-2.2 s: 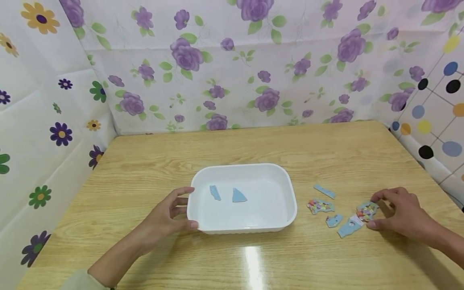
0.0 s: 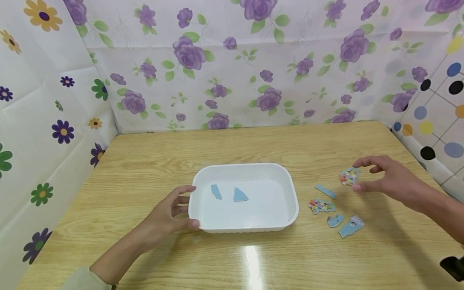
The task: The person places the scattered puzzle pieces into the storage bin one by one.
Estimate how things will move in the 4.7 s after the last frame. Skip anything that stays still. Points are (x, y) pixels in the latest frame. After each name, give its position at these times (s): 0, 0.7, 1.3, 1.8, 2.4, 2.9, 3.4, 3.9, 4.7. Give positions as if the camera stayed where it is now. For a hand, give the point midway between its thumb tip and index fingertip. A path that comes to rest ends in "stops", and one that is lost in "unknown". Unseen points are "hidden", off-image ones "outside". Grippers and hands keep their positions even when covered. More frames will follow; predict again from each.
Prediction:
rounded blue puzzle piece with multicolored pattern: (349, 176) (330, 162) (300, 161) (278, 170) (260, 183) (254, 189) (260, 189) stops
right hand: (347, 174) (329, 160) (298, 158) (276, 168) (259, 180) (252, 186) (253, 181) (258, 173) (295, 163)

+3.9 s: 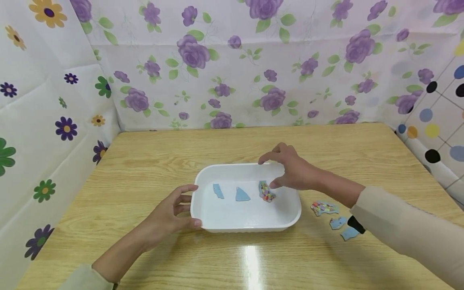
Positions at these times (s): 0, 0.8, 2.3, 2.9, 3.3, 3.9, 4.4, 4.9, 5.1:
narrow blue puzzle strip with dark back: (330, 193) (330, 193) (330, 193) (332, 194) (333, 194) (334, 193) (334, 185) (332, 178) (330, 175)
right hand: (261, 174) (298, 164) (321, 192) (323, 195) (325, 194) (326, 193) (327, 184) (323, 176) (321, 175)

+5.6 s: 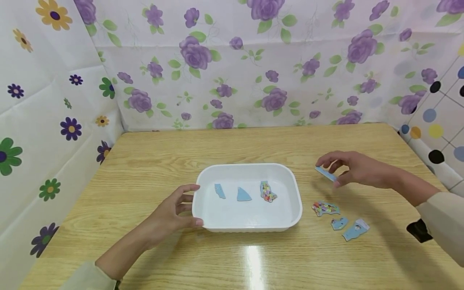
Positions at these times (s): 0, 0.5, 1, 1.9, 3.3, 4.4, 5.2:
narrow blue puzzle strip with dark back: (326, 173) (313, 172) (288, 173) (257, 175) (216, 202) (227, 211) (227, 211)
right hand: (318, 173) (305, 172) (284, 172) (254, 177) (213, 203) (233, 189) (266, 180)

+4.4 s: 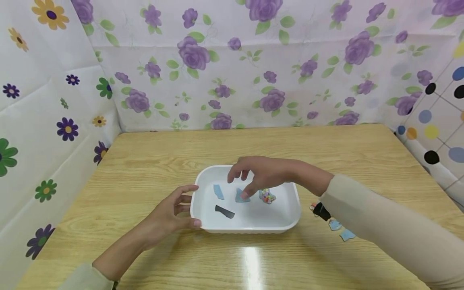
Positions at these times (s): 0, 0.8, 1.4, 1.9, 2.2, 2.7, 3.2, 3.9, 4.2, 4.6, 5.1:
elongated blue puzzle piece with multicolored pattern: (313, 207) (313, 207) (313, 207) (313, 207) (313, 207) (313, 207) (313, 207) (325, 208) (325, 209) (323, 206) (323, 197)
right hand: (232, 189) (264, 180) (295, 175) (315, 183) (317, 190) (320, 201) (320, 206) (319, 207) (319, 207) (317, 204) (318, 197)

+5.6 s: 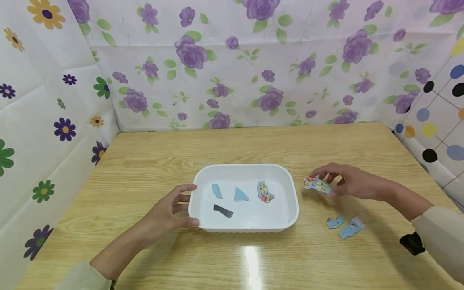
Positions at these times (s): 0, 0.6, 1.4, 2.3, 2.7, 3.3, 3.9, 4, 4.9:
elongated blue puzzle piece with multicolored pattern: (318, 185) (308, 167) (277, 173) (250, 201) (243, 213) (244, 220) stops
right hand: (313, 183) (304, 167) (275, 173) (250, 200) (244, 213) (248, 203) (256, 196) (258, 196) (281, 183)

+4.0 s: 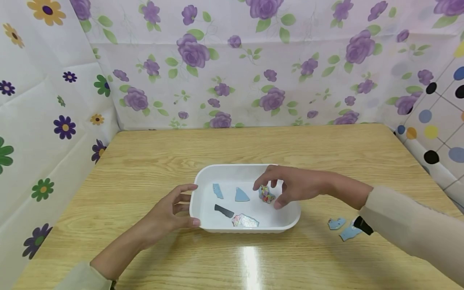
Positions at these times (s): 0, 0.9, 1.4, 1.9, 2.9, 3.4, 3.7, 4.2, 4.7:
right hand: (260, 196) (283, 184) (312, 183) (327, 190) (327, 212) (325, 216) (325, 217) (326, 218) (329, 215)

